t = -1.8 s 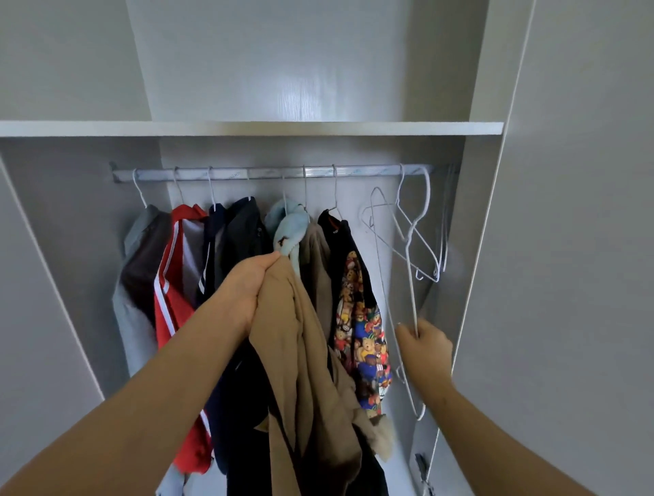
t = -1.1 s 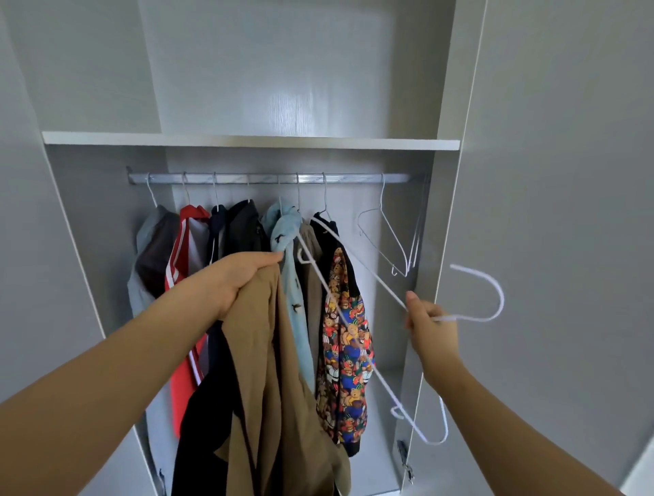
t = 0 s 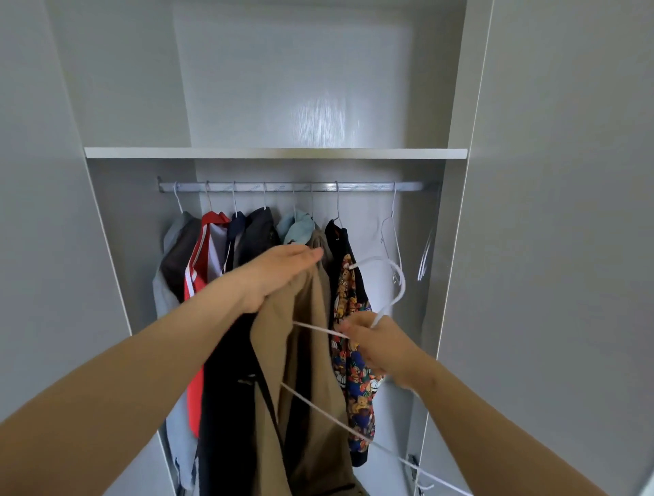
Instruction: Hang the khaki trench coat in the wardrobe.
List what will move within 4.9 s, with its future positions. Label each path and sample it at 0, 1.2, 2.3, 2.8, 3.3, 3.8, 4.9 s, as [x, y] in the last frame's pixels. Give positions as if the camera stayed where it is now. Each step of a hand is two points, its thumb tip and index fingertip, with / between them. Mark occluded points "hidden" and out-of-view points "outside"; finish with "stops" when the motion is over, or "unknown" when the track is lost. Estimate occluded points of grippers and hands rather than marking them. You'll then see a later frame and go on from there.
khaki and black trench coat: [278, 389] [283, 341] [227, 347] [238, 365] [268, 359] [287, 352] [340, 370]
white wire hanger: [353, 384] [352, 235] [297, 252] [272, 293] [289, 237] [317, 231] [368, 263]
left hand: [323, 249]/[326, 261] [296, 188]/[285, 196] [233, 196]/[219, 207] [228, 245]/[200, 246] [269, 244]/[240, 254] [293, 239]/[286, 241] [328, 266]/[321, 261]
right hand: [342, 324]/[340, 335] [376, 293]/[385, 313] [319, 375]/[311, 377] [370, 286]/[368, 300] [307, 238]/[304, 249] [334, 247]/[361, 275] [367, 255]/[382, 279]

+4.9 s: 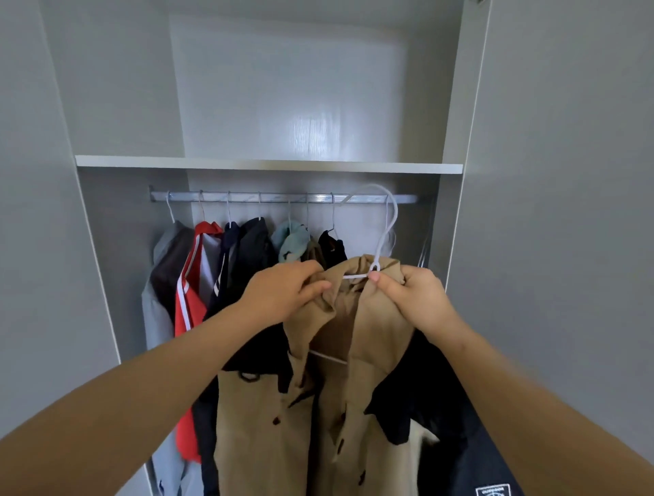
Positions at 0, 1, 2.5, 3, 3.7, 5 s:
khaki and black trench coat: [342, 389] [461, 436] [347, 310] [326, 313] [354, 288] [355, 286]
white wire hanger: [370, 278] [473, 335] [347, 262] [331, 271] [358, 224] [348, 216]
colorful patterned jacket: [331, 248] [331, 248] [328, 255] [319, 259] [320, 278] [327, 295]
left hand: [330, 281]/[321, 275] [369, 299]/[382, 297] [313, 262]/[321, 256] [307, 261]/[315, 261] [325, 250]/[328, 239] [335, 250]/[334, 243]
right hand: [369, 269]/[384, 294] [468, 332]/[470, 345] [345, 275]/[344, 280] [328, 288]/[326, 284] [358, 252]/[359, 251] [356, 242]/[356, 240]

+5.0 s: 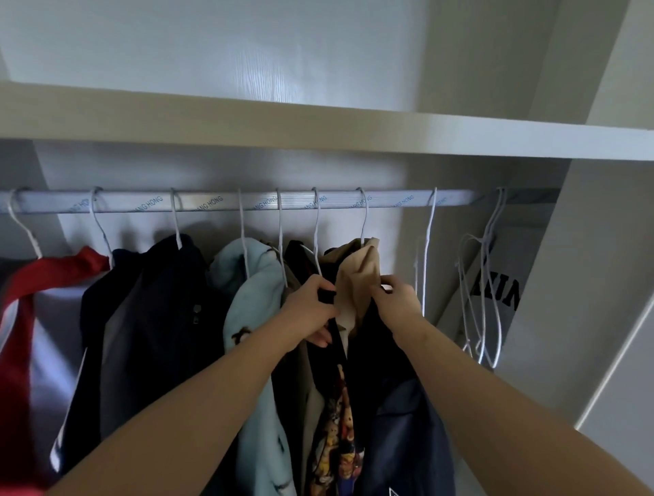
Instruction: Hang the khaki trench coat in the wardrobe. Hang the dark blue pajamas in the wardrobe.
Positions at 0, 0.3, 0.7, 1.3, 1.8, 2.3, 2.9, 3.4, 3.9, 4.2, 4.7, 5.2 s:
khaki and black trench coat: [388, 389] [397, 433] outside outside outside hidden hidden hidden hidden hidden hidden hidden
colorful patterned jacket: [329, 399] [329, 432] outside outside outside hidden hidden hidden hidden hidden hidden hidden
left hand: [339, 306]/[336, 288] [334, 329]/[326, 305] outside outside unknown
right hand: [377, 284]/[373, 276] [386, 323]/[381, 302] outside/[446, 469] outside unknown

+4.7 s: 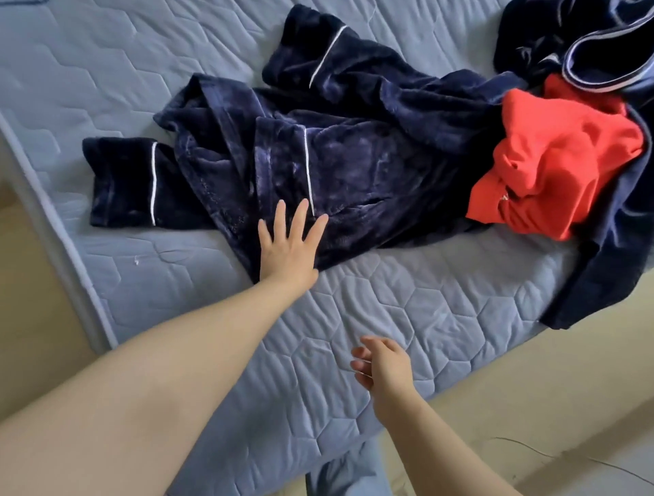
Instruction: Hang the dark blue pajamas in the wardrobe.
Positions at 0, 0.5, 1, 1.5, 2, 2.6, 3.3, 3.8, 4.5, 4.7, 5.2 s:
dark blue velvet pajama top: [322, 169] [314, 186] [284, 228] [304, 252] [298, 262] [310, 284] [251, 340] hidden hidden hidden hidden
left hand: [311, 263]/[320, 208] [280, 299]/[306, 272] [221, 319]/[232, 314] [256, 349]/[281, 305] [323, 274]/[306, 229] [357, 269]/[358, 255] [219, 197]/[270, 185] unknown
right hand: [363, 344]/[359, 344] [364, 300]/[358, 301] [317, 309]/[319, 270] [366, 296]/[404, 306] [343, 350]/[337, 337] [400, 311]/[401, 299] [340, 249]/[333, 240] unknown

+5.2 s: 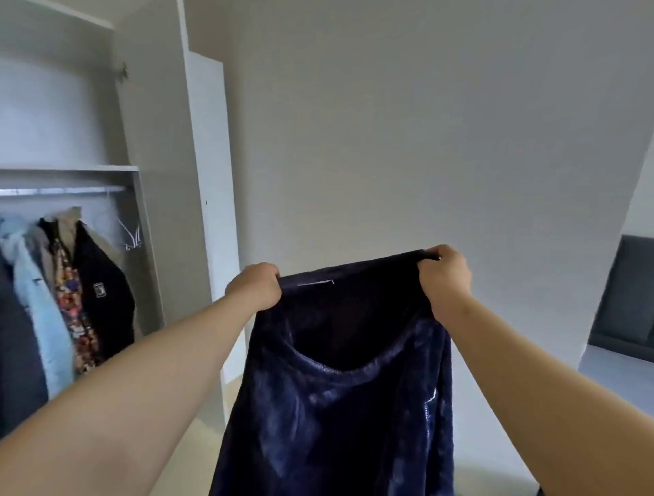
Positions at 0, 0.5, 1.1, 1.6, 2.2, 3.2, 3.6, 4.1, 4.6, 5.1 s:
dark blue velvet pajama top: [342, 394] [201, 353] [116, 310] [81, 297] [61, 270] [78, 257] [72, 261] [49, 294] [71, 327] [126, 344]
white wire hanger: [118, 230] [118, 230] [118, 230] [118, 230] [118, 230] [109, 226] [96, 218] [93, 243] [110, 274] [129, 321]
left hand: [268, 286]/[278, 287] [119, 276]/[128, 276] [65, 238]/[66, 239] [26, 238]/[34, 238] [38, 228]/[45, 229] [46, 227]/[51, 226] [42, 228]/[46, 228] [37, 261]/[41, 263] [66, 297]/[67, 292] [120, 318]/[129, 306]
right hand: [429, 265]/[420, 253] [269, 258]/[262, 253] [165, 265]/[161, 263] [116, 273]/[114, 271] [95, 247]/[95, 249] [115, 227]/[114, 228] [103, 218]/[101, 220] [101, 253]/[98, 254] [126, 291]/[128, 302] [163, 326]/[166, 327]

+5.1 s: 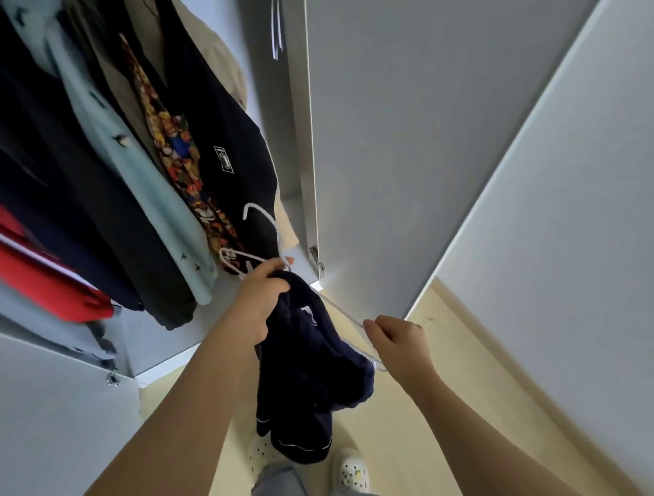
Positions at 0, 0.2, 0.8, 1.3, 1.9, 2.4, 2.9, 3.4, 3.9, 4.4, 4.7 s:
dark blue velvet pajama top: [307, 363] [329, 365] [333, 376] [328, 368] [324, 358] [279, 346] [305, 365] [357, 364] [316, 356] [241, 356] [255, 361]
white wire hanger: [301, 291] [315, 292] [349, 299] [356, 294] [380, 307] [375, 319] [373, 331] [399, 314] [371, 238] [280, 266] [263, 272]
left hand: [285, 285]/[298, 255] [296, 290]/[309, 261] [303, 277]/[320, 244] [304, 260]/[334, 242] [253, 228]/[245, 214] [233, 221]/[238, 221] [354, 272]/[365, 268] [374, 270]/[359, 263] [315, 209]/[314, 219] [210, 236]/[188, 250] [216, 270]/[184, 282]
right hand: [369, 321]/[387, 349] [383, 324]/[404, 351] [377, 314]/[405, 339] [378, 313]/[413, 341] [407, 275]/[427, 312] [396, 289]/[432, 315] [371, 295]/[398, 316] [396, 260]/[394, 277] [333, 332]/[329, 317] [362, 326]/[357, 332] [379, 326]/[372, 326]

